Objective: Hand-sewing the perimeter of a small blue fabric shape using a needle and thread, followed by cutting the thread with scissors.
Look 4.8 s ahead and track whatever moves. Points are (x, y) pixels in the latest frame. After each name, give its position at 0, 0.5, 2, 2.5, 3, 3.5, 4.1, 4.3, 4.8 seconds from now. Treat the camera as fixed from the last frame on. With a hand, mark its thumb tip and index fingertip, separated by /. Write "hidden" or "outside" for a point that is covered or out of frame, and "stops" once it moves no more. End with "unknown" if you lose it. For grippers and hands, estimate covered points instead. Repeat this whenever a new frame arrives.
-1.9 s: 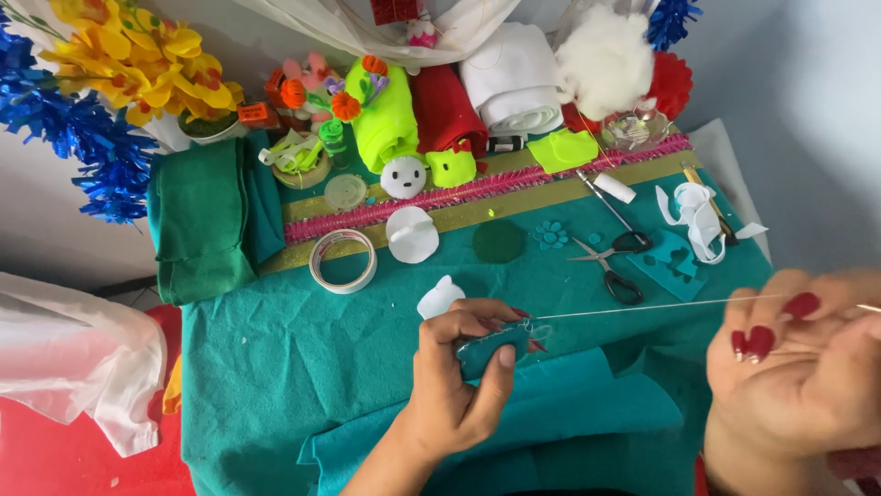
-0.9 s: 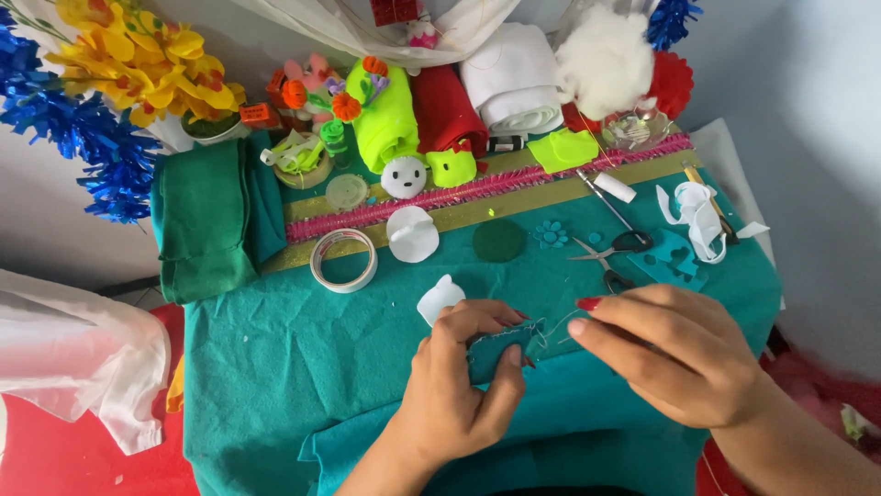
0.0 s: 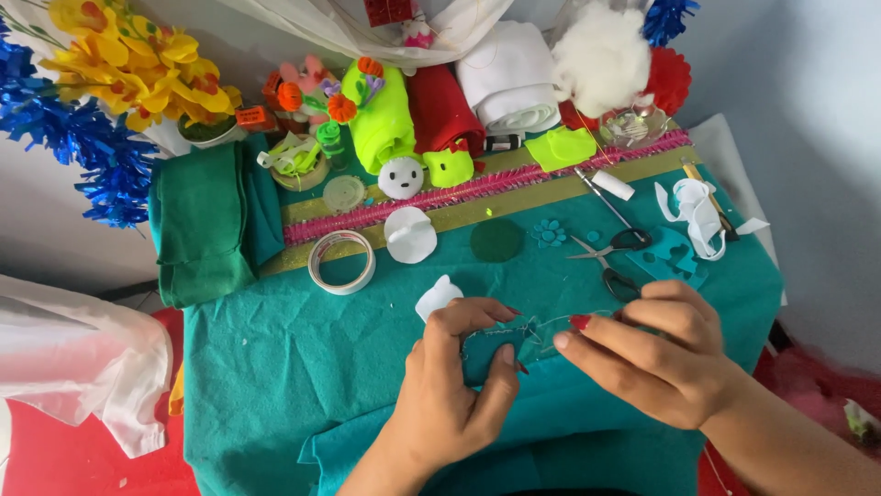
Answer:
small teal felt shape: (493, 350) (493, 350) (474, 327) (476, 332) (493, 360) (496, 372) (504, 375) stops
sewing needle with white thread: (549, 344) (537, 335) hidden hidden (583, 384) (549, 371) (551, 370) (554, 370) (550, 358)
left hand: (506, 351)/(490, 325) (504, 351)/(490, 327) (507, 318)/(483, 288) (509, 320)/(493, 295) (529, 351)/(529, 340) (530, 361)/(534, 351) (539, 364)/(546, 353) (536, 367)/(547, 353) (540, 354)/(543, 345)
right hand: (570, 331)/(557, 339) (547, 334)/(547, 333) unknown

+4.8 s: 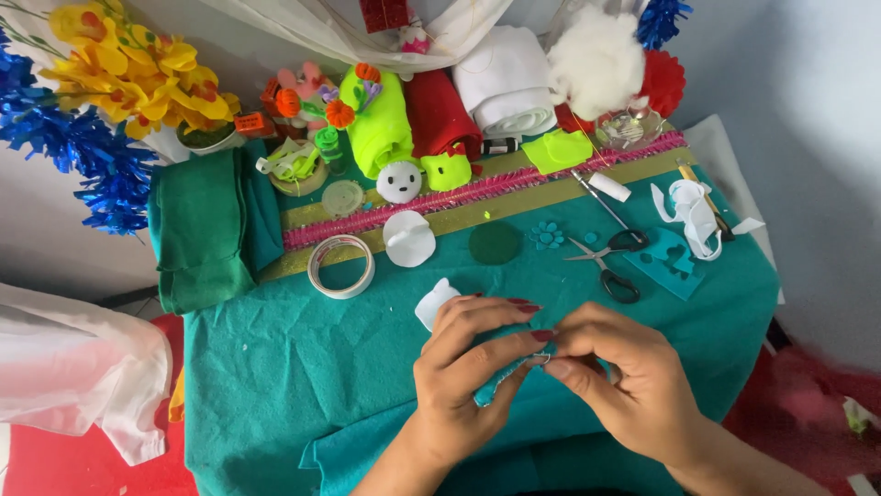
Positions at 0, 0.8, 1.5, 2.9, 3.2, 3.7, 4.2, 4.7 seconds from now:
small teal felt shape: (505, 376) (509, 360) (499, 356) (471, 328) (467, 328) (458, 326) (472, 327) (481, 349)
sewing needle with white thread: (548, 355) (550, 331) (562, 335) (686, 325) (778, 324) (799, 364) (814, 392) (546, 365)
left hand: (537, 352)/(540, 342) (545, 358)/(520, 343) (543, 360)/(519, 340) (504, 325)/(488, 306) (508, 322)/(493, 301) (497, 318)/(483, 302) (511, 324)/(500, 309) (525, 353)/(511, 342)
right hand: (552, 362)/(546, 365) (565, 318)/(548, 321) (586, 322)/(574, 319) (653, 330)/(617, 307) (834, 348)/(773, 346) unknown

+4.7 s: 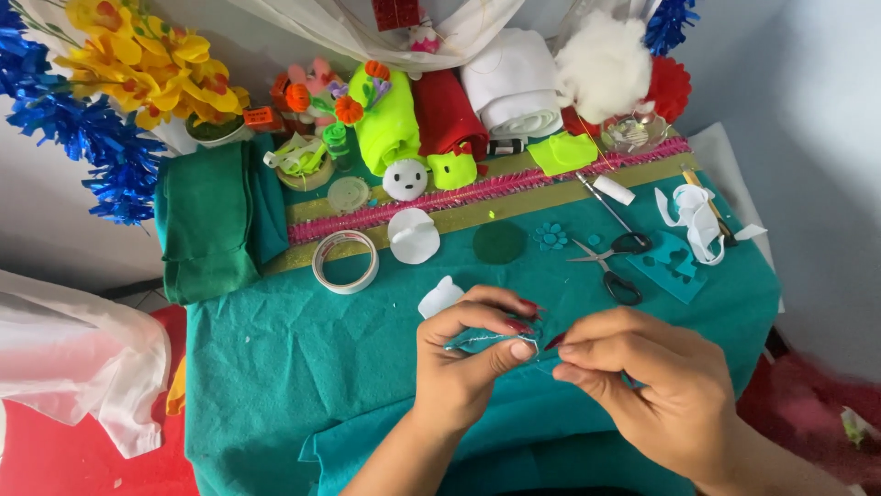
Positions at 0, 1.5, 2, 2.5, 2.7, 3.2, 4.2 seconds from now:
small teal felt shape: (489, 342) (498, 352) (493, 347) (488, 337) (485, 335) (486, 336) (467, 319)
sewing needle with white thread: (553, 358) (550, 348) (667, 325) (558, 334) (551, 334) (557, 330) (643, 363)
left hand: (532, 346)/(518, 335) (546, 353)/(539, 347) (539, 345)/(531, 336) (533, 335)/(523, 322) (529, 332)/(522, 319) (527, 332)/(520, 319) (510, 312)/(503, 300)
right hand: (558, 371)/(566, 359) (566, 346)/(555, 337) (656, 327)/(648, 317) (586, 327)/(565, 321) (573, 333)/(561, 326) (579, 329)/(572, 322) (622, 360)/(597, 337)

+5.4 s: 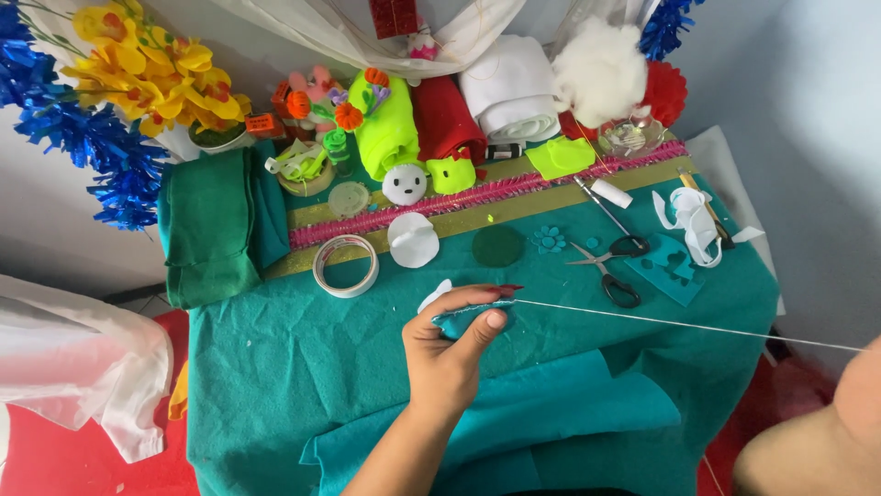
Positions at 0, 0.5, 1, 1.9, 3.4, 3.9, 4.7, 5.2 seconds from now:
small teal felt shape: (465, 318) (465, 317) (482, 317) (495, 348) (499, 351) (503, 352) (500, 358) (492, 359)
sewing needle with white thread: hidden hidden (780, 386) (544, 371) (547, 368) (542, 372) (540, 373) (537, 366)
left hand: (503, 313)/(498, 300) (502, 310)/(496, 296) (517, 321)/(509, 297) (531, 360)/(511, 345) (532, 367)/(511, 352) (525, 358)/(521, 360) (523, 369)/(521, 370) (524, 362)/(522, 367)

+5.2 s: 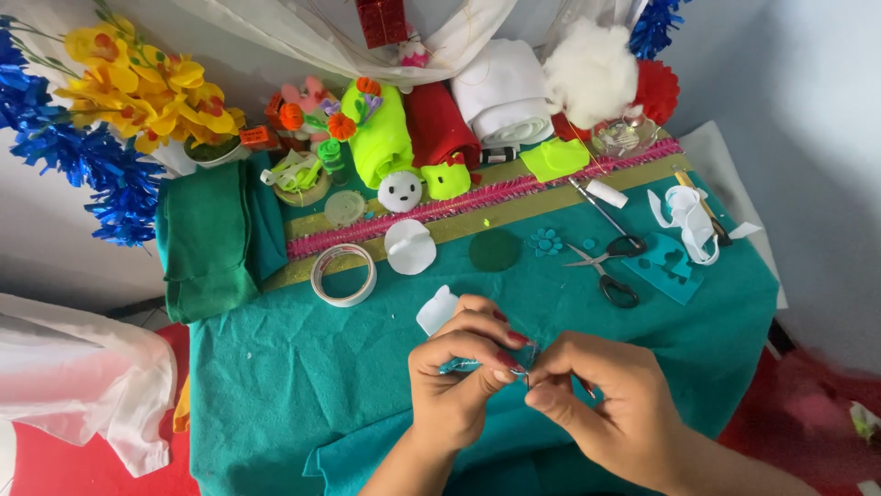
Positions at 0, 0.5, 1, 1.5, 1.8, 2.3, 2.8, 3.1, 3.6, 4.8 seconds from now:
small teal felt shape: (482, 366) (479, 361) (488, 355) (481, 349) (482, 344) (481, 342) (487, 350) (489, 350) (489, 348) (478, 333)
sewing needle with white thread: (529, 372) (536, 356) (584, 319) (598, 271) (678, 237) (709, 230) (539, 322) (535, 323) (533, 325) (851, 283)
left hand: (514, 369)/(513, 374) (511, 368)/(507, 368) (520, 357)/(509, 357) (501, 342)/(493, 338) (496, 334)/(492, 327) (498, 332)/(495, 320) (511, 338)/(507, 325) (512, 340)/(507, 325) (513, 335)/(509, 323) (492, 318)/(495, 309)
right hand: (528, 390)/(532, 392) (572, 363)/(561, 353) (585, 322)/(574, 321) (615, 279)/(609, 281) (706, 244)/(694, 237) (720, 245)/(720, 231) (563, 312)/(548, 310) (559, 318)/(544, 316) (558, 324)/(543, 323) (873, 283)/(804, 306)

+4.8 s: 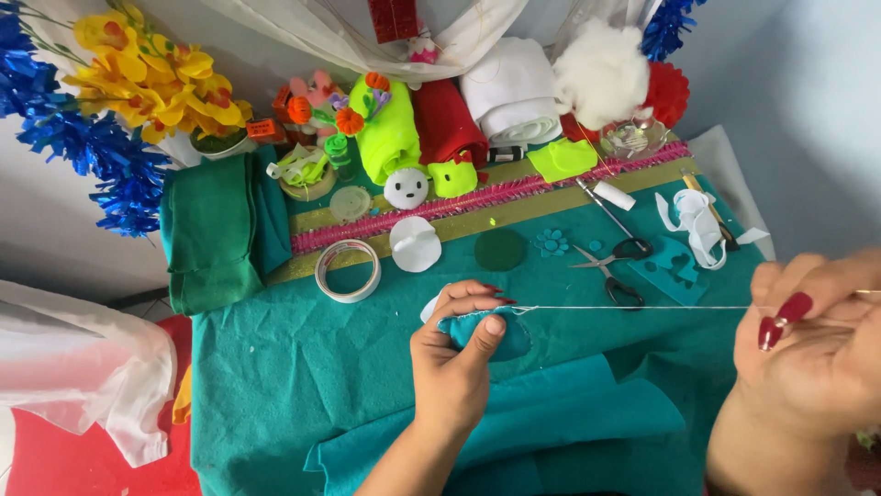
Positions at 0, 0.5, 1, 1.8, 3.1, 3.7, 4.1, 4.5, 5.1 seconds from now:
small teal felt shape: (485, 332) (483, 331) (486, 328) (496, 358) (520, 377) (511, 367) (501, 356) (500, 355) (493, 336)
sewing needle with white thread: (866, 291) (856, 324) (828, 411) (534, 372) (550, 361) (609, 321) (562, 345) (553, 335) (572, 352)
left hand: (500, 317)/(502, 308) (493, 314)/(495, 305) (494, 307)/(496, 304) (519, 359)/(506, 356) (523, 375)/(518, 377) (530, 372)/(477, 324) (524, 361)/(479, 326) (523, 360)/(475, 322) (514, 329)/(468, 309)
right hand: outside/(816, 313) outside/(876, 367) (849, 425)/(833, 426) (541, 394)/(535, 391) (577, 371)/(584, 360) (628, 320)/(613, 313) (584, 334)/(568, 333) (571, 330)/(559, 327) (580, 360)/(569, 320)

